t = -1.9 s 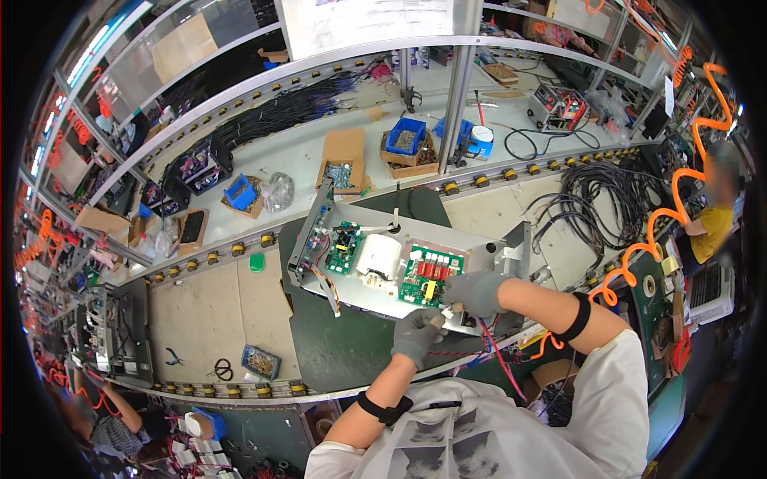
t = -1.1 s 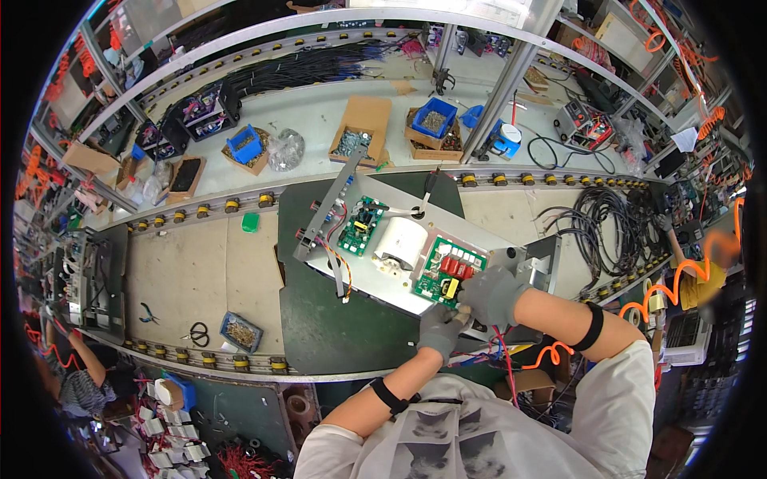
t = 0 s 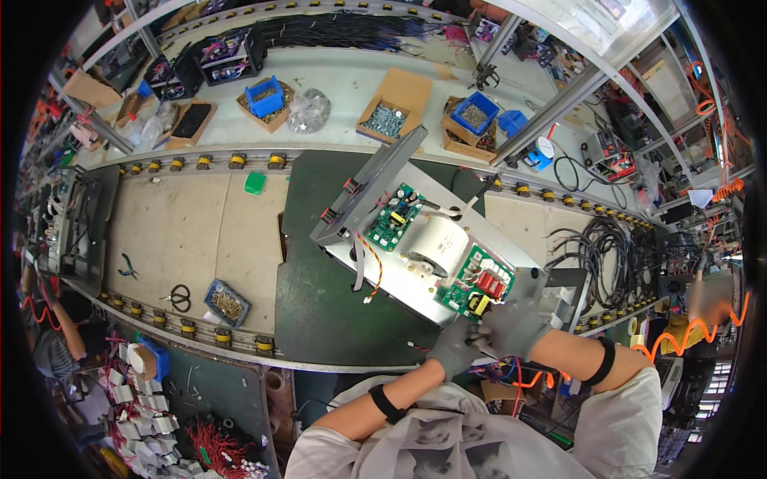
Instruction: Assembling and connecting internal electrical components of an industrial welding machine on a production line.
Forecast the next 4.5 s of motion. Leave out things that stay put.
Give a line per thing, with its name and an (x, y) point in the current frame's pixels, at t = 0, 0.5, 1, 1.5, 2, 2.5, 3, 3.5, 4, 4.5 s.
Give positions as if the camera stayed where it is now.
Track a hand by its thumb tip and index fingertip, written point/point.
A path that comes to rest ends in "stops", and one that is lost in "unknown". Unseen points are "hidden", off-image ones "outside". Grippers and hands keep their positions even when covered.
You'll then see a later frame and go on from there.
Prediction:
short black cable with white plug: (476, 332) (455, 290) (446, 298) (446, 298) (447, 307) (439, 333) (450, 325) stops
thin red and black wire with white plug: (418, 347) (418, 347) (418, 347) (418, 347) (418, 347) (418, 347) (418, 347) (367, 364) (360, 332) (377, 333)
left hand: (487, 341)/(482, 329) (449, 319)/(442, 305) (459, 312)/(449, 297) (462, 315)/(450, 300) (461, 315)/(447, 305) (422, 344)/(420, 344) (336, 415)/(338, 406) (349, 434)/(362, 421) (382, 397)/(356, 364) (350, 326)/(343, 305)
right hand: (494, 336)/(498, 329) (476, 289)/(469, 280) (472, 308)/(471, 301) (470, 308)/(472, 300) (473, 316)/(478, 308) (510, 327)/(501, 296) (396, 406)/(384, 385) (405, 378)/(402, 365) (422, 374)/(422, 368) (414, 372)/(417, 360)

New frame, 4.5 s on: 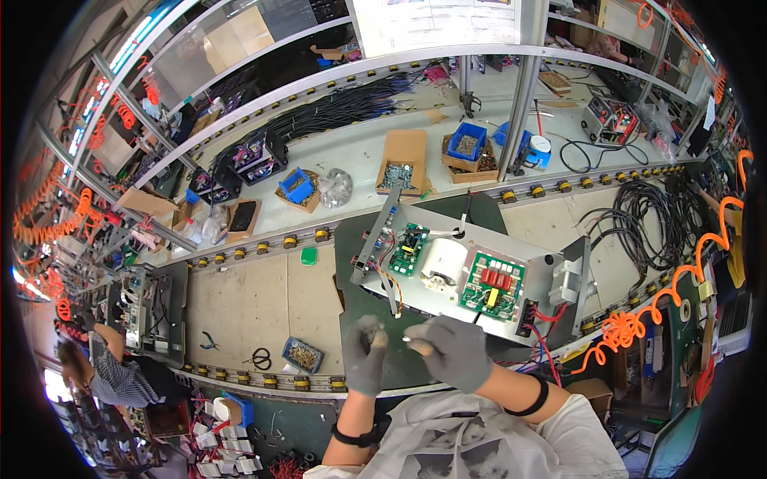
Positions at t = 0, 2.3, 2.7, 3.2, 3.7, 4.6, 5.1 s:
thin red and black wire with white plug: (411, 340) (451, 368) hidden hidden hidden hidden hidden
long black cable with white plug: hidden (401, 336) (379, 325) (384, 313) hidden hidden hidden
left hand: (383, 333)/(376, 320) (390, 400)/(388, 389) (403, 354)/(398, 336) (382, 323)/(384, 313) (410, 303)/(407, 295) (407, 297)/(409, 287) (412, 299)/(412, 288)
right hand: (416, 347)/(416, 337) (410, 380)/(409, 366) (411, 340)/(413, 331) (387, 290)/(398, 277) (402, 281)/(409, 271) stops

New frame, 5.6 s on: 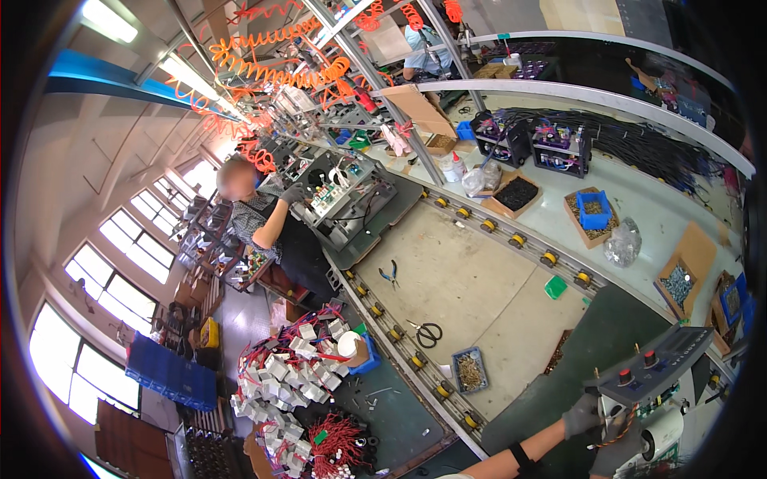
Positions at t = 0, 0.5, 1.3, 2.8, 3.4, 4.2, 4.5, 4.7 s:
left hand: (603, 420)/(612, 409) (606, 417)/(616, 400) (611, 415)/(621, 396) (604, 409)/(613, 398) (616, 397)/(629, 399) (605, 415)/(609, 404) (599, 412)/(606, 396) (606, 398)/(616, 394)
right hand: (623, 413)/(626, 417) (620, 415)/(628, 413) (624, 413)/(630, 410) (625, 408)/(628, 412) (617, 402)/(631, 388) (611, 435)/(626, 415) (610, 435)/(622, 418) (614, 432)/(622, 422)

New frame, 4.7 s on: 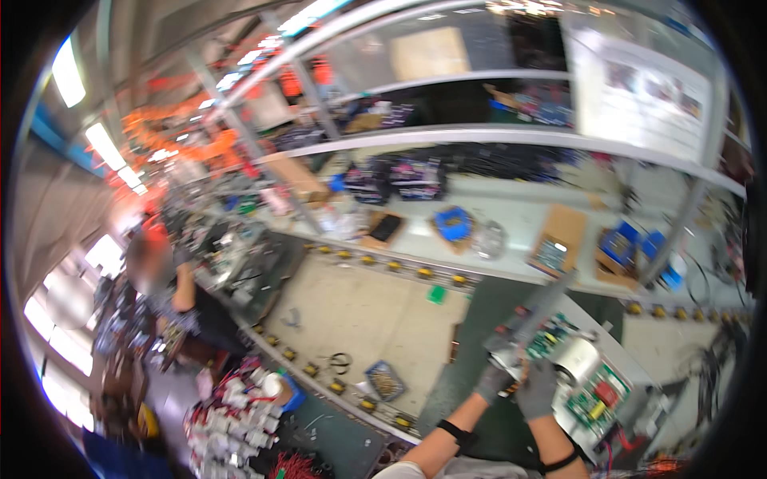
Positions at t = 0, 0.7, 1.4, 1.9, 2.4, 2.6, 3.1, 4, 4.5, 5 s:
long black cable with white plug: hidden hidden (508, 383) (498, 366) (499, 371) (503, 377) (502, 374) (500, 369) stops
left hand: (508, 359)/(517, 353) (525, 360)/(528, 356) (512, 374)/(516, 358) (512, 375)/(517, 363) (508, 376)/(514, 365) (507, 377)/(516, 362) (514, 376)/(518, 364) (506, 383)/(519, 365) (514, 373)/(518, 366) (502, 381)/(506, 377)

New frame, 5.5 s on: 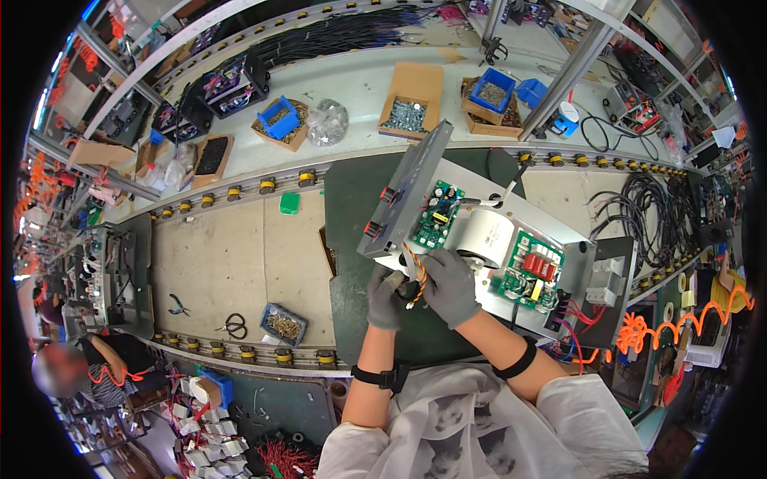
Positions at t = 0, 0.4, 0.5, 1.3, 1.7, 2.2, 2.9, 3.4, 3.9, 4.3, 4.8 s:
long black cable with white plug: (406, 293) (406, 289) (405, 288) (406, 287) (413, 294) (426, 288) (406, 292) (411, 290) (413, 287) (412, 278) (410, 275)
left hand: (397, 274)/(402, 256) (401, 266)/(400, 257) (401, 263)/(399, 256) (402, 259)/(397, 252) (404, 268)/(402, 255) (411, 256)/(398, 250) (396, 273)/(401, 264) (402, 271)/(404, 258) (410, 271)/(409, 255) stops
right hand: (429, 273)/(422, 259) (420, 274)/(419, 266) (418, 273)/(417, 265) (418, 263)/(423, 261) (429, 265)/(431, 259) (429, 262)/(436, 262) (419, 261)/(426, 249) (423, 260)/(434, 258) (424, 263)/(436, 259) stops

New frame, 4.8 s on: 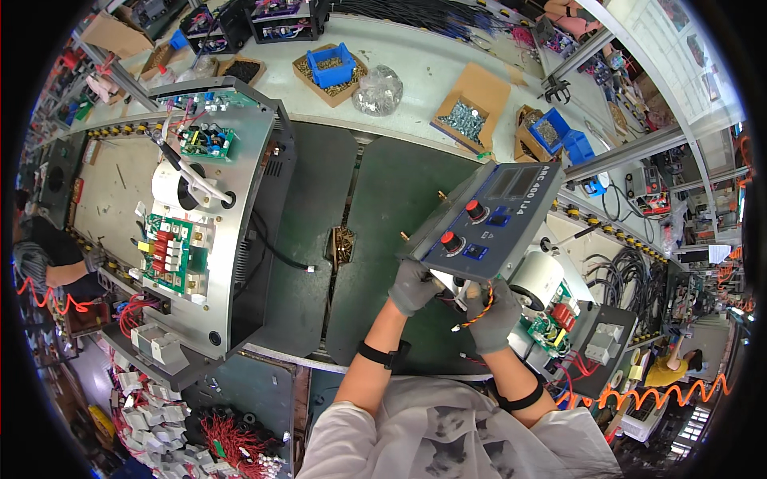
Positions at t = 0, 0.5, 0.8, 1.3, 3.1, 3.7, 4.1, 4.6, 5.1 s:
left hand: (445, 282)/(453, 264) (451, 289)/(457, 274) (451, 289)/(459, 276) (456, 288)/(460, 275) (450, 280)/(458, 267) (446, 285)/(451, 278) (454, 286)/(460, 281) (454, 299)/(460, 286) (434, 289)/(439, 285)

